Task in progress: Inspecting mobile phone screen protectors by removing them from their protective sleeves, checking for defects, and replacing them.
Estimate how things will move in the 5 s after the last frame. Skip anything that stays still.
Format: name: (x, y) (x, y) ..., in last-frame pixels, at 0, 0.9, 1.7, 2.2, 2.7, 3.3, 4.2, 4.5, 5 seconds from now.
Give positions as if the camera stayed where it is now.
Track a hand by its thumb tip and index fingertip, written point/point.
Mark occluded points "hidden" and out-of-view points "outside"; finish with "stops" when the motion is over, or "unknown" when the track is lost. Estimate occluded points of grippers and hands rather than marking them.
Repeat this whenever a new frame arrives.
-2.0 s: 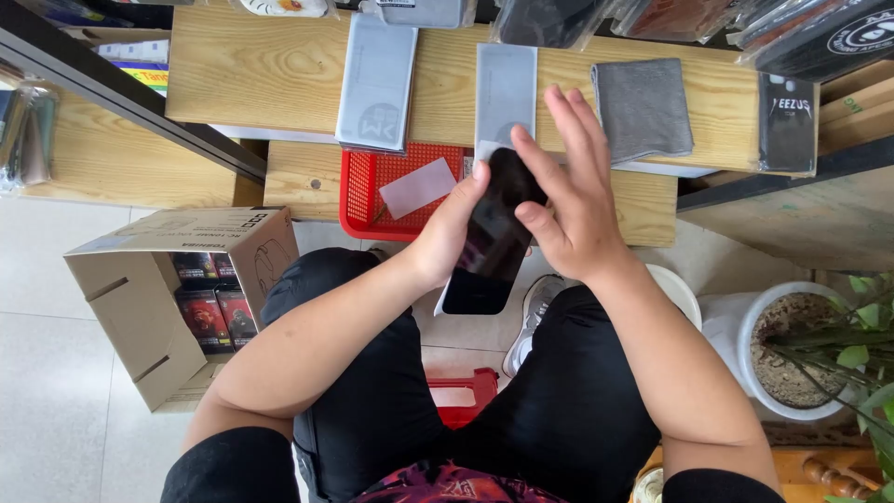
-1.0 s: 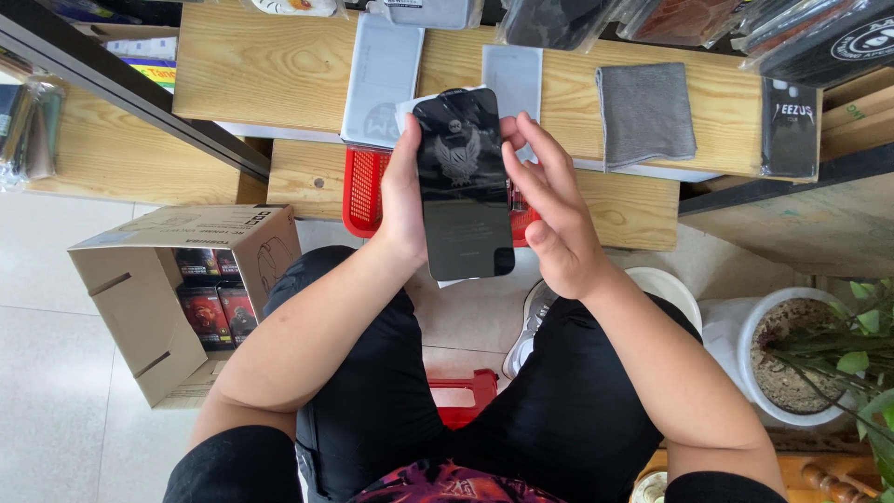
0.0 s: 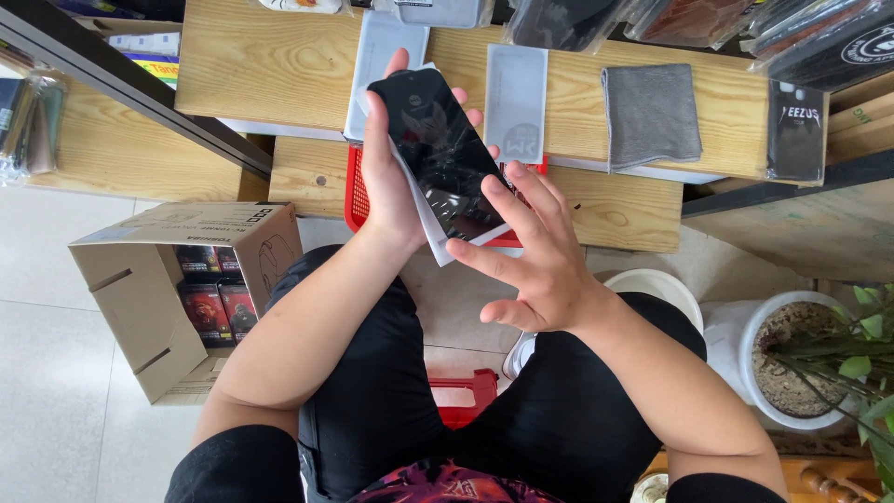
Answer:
black glass screen protector: (440, 155) (427, 158) (471, 180) (517, 238) (486, 202) (486, 212) (509, 240) (505, 223) (551, 165)
white translucent protective sleeve: (427, 224) (452, 243) (448, 232) (487, 254) (443, 271) (461, 124) (504, 177) (488, 157) (522, 188)
left hand: (372, 95)/(407, 55) (351, 99)/(413, 75) (434, 115)/(464, 86) (513, 186)/(549, 145) (449, 124)/(506, 93) (463, 139)/(532, 119) (511, 196)/(546, 129) (500, 196)/(523, 108) (560, 236)/(521, 117)
right hand: (494, 318)/(449, 247) (522, 291)/(496, 210) (508, 334)/(460, 266) (551, 263)/(509, 189) (500, 296)/(475, 213) (523, 254)/(489, 177) (542, 236)/(542, 152) (577, 174)/(573, 122) (554, 204)/(555, 117)

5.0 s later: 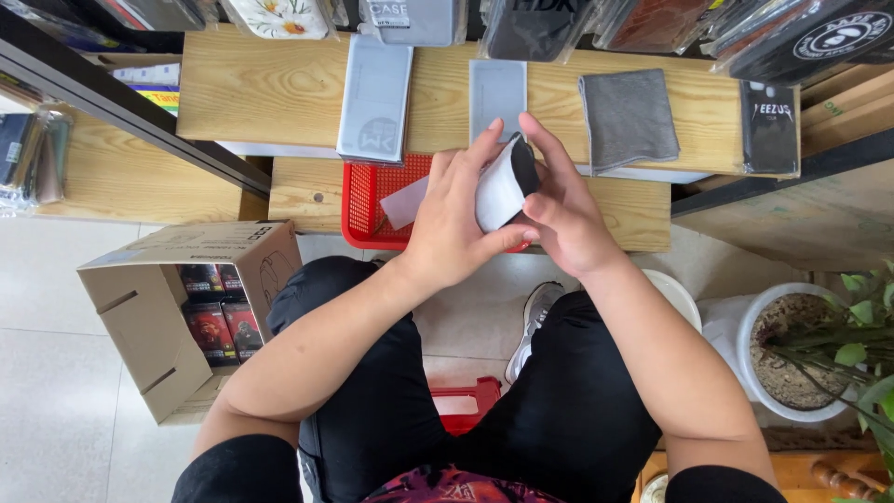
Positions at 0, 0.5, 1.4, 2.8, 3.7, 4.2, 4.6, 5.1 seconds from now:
black glass screen protector: (525, 170) (569, 190) (573, 197) (574, 200) (561, 198) (576, 190) (605, 162) (585, 155)
white translucent protective sleeve: (499, 193) (452, 193) (475, 204) (479, 209) (490, 195) (482, 231) (488, 199) (479, 196)
left hand: (537, 236)/(493, 128) (454, 157)/(482, 141) (479, 178)/(482, 190) (482, 182)/(481, 183) (485, 196)/(489, 187) (485, 195)/(497, 172) (491, 188)/(493, 190) (492, 191)/(497, 191)
right hand: (530, 206)/(529, 127) (642, 140)/(556, 109) (653, 147)/(565, 103) (653, 156)/(564, 112) (615, 157)/(568, 107) (650, 147)/(604, 91) (701, 130)/(657, 92) (683, 122)/(643, 112)

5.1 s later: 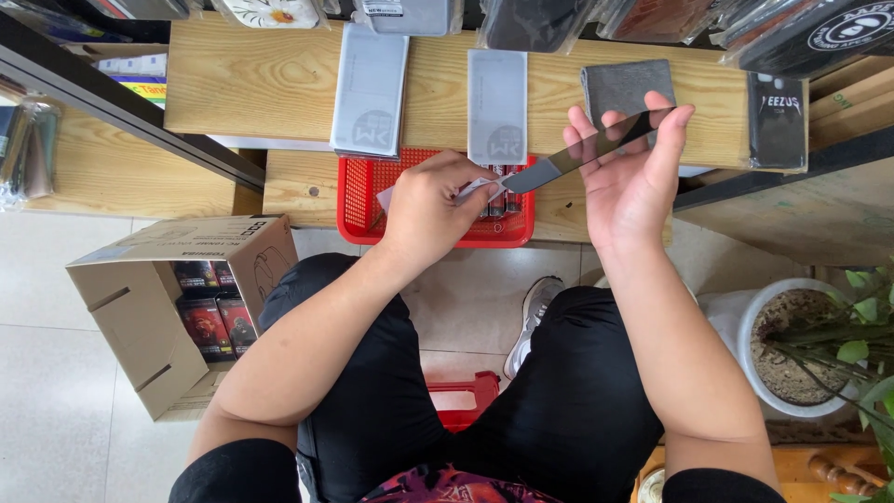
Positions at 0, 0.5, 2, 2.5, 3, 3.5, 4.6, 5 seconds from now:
black glass screen protector: (590, 148) (562, 157) (500, 160) hidden hidden hidden hidden hidden
white translucent protective sleeve: (478, 190) (475, 197) (480, 232) (481, 233) (491, 230) (478, 207) (501, 216) (500, 221)
left hand: (492, 185)/(496, 185) (497, 191)/(502, 179) (494, 166)/(502, 183) (496, 169)/(506, 176) (505, 200)/(508, 184) (466, 142)/(469, 153) (493, 175)/(481, 215) (516, 189)/(493, 208)
right hand: (694, 113)/(651, 102) (662, 115)/(642, 108) (501, 202)/(515, 160) (506, 200)/(513, 163) (514, 183)/(516, 166) (479, 218)/(477, 203) (523, 163)/(513, 191) (547, 158)/(541, 171)

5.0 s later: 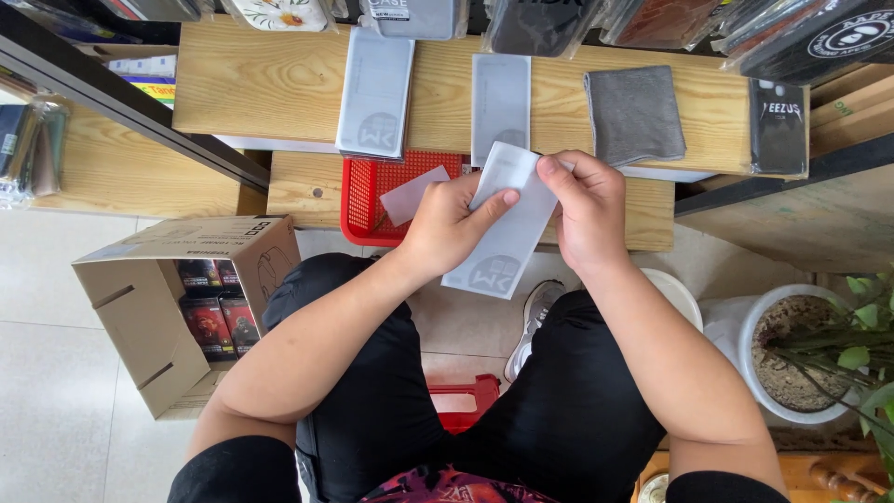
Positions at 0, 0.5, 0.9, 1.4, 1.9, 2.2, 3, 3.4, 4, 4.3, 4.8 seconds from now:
white translucent protective sleeve: (503, 222) (527, 203) (476, 218) (471, 166) (386, 94) (384, 92) (373, 94) stops
white translucent protective sleeve: (501, 103) (501, 103) (501, 103) (501, 103) (501, 103) (501, 103) (501, 103) (501, 103) (501, 103) (500, 127) (483, 159)
left hand: (519, 191)/(496, 210) (524, 238)/(512, 239) (464, 137)/(469, 171) (419, 124)/(415, 108) (354, 105)/(362, 79) (362, 104)/(357, 87) (468, 127)/(454, 138) (481, 162)/(481, 163) (476, 130)/(478, 148) (461, 108)/(443, 102) (478, 119)/(487, 117)
right hand: (550, 161)/(544, 174) (573, 144)/(560, 155) (502, 179)/(496, 192) (490, 191)/(493, 215) (497, 194)/(492, 193) (497, 203)/(495, 193) (544, 125)/(528, 155) (533, 143)/(532, 171) (518, 157)/(516, 168) (523, 164)/(519, 175) (517, 244)/(504, 223)

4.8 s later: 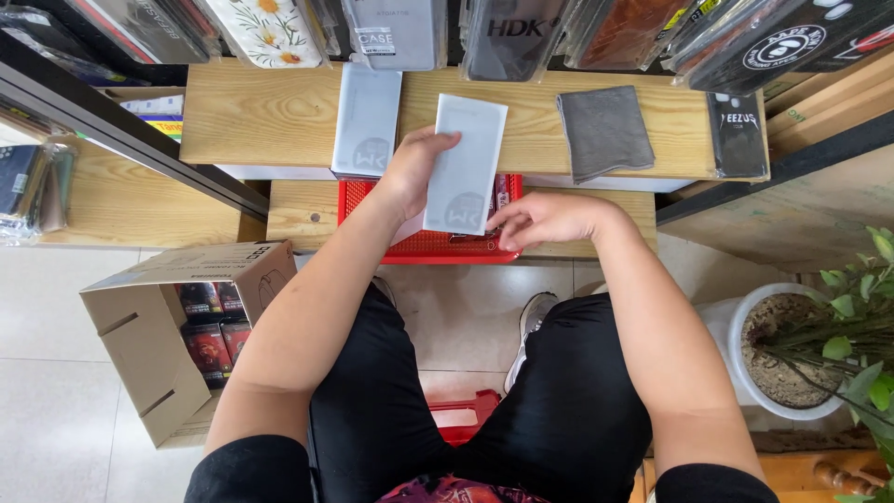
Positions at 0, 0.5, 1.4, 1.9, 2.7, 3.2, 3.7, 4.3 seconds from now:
white translucent protective sleeve: (465, 165) (455, 171) (454, 166) (460, 193) (441, 204) (468, 239) (497, 342) (495, 331)
black glass screen protector: hidden hidden hidden hidden (465, 97) (482, 131) (518, 245) (519, 241)
left hand: (462, 136)/(470, 135) (461, 141)/(472, 151) (444, 124)/(458, 141) (454, 140)/(472, 141) (444, 142)/(504, 164) (491, 198)/(504, 194) (495, 298)/(539, 290) (488, 297)/(535, 290)
right hand: (505, 249)/(493, 231) (600, 112)/(580, 151) (484, 220)/(466, 218) (454, 244)/(458, 260) (473, 222)/(464, 216) (549, 193)/(510, 170) (561, 242)/(488, 192) (561, 253)/(485, 206)

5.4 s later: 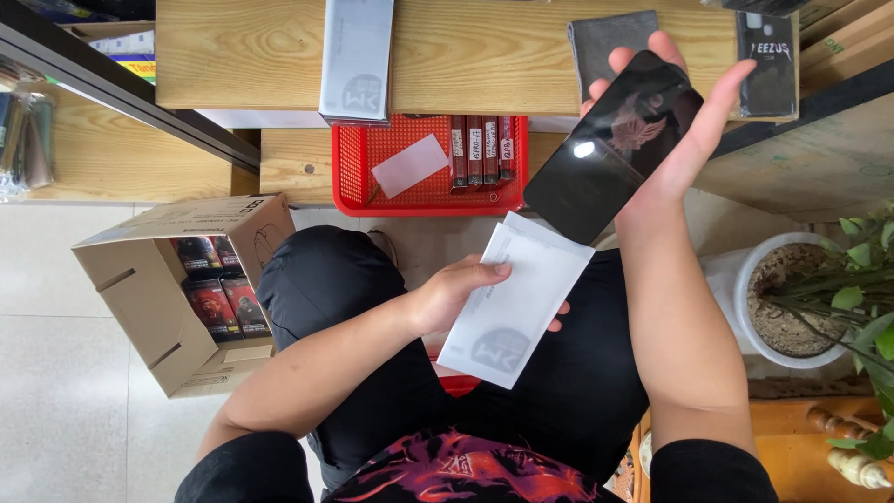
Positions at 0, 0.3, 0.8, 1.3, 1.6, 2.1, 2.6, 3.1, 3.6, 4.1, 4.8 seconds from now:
white translucent protective sleeve: (514, 300) (503, 298) (461, 365) (424, 213) (427, 210) (403, 194) (370, 170) (456, 270) (425, 89) (385, 72) (430, 114)
black glass screen protector: (612, 148) (576, 178) (478, 281) (463, 269) (463, 271) (446, 261) (421, 237) (457, 174) (465, 164) (437, 144) (466, 183)
left hand: (507, 268)/(560, 270) (483, 235)/(562, 244) (445, 225)/(522, 251) (429, 220)/(503, 234) (425, 221)/(496, 229) (401, 209)/(472, 208) (367, 174)/(450, 175) (416, 112)/(494, 126) (429, 95)/(490, 110) (386, 93)/(466, 97) (432, 123)/(501, 141)
right hand: (753, 71)/(658, 40) (665, 91)/(576, 87) (562, 187)/(505, 156) (494, 259)/(484, 183) (493, 265)/(476, 196) (459, 321)/(434, 251) (447, 389)/(404, 326) (509, 177)/(488, 84) (492, 136)/(474, 65) (460, 297)/(406, 239) (505, 157)/(459, 107)

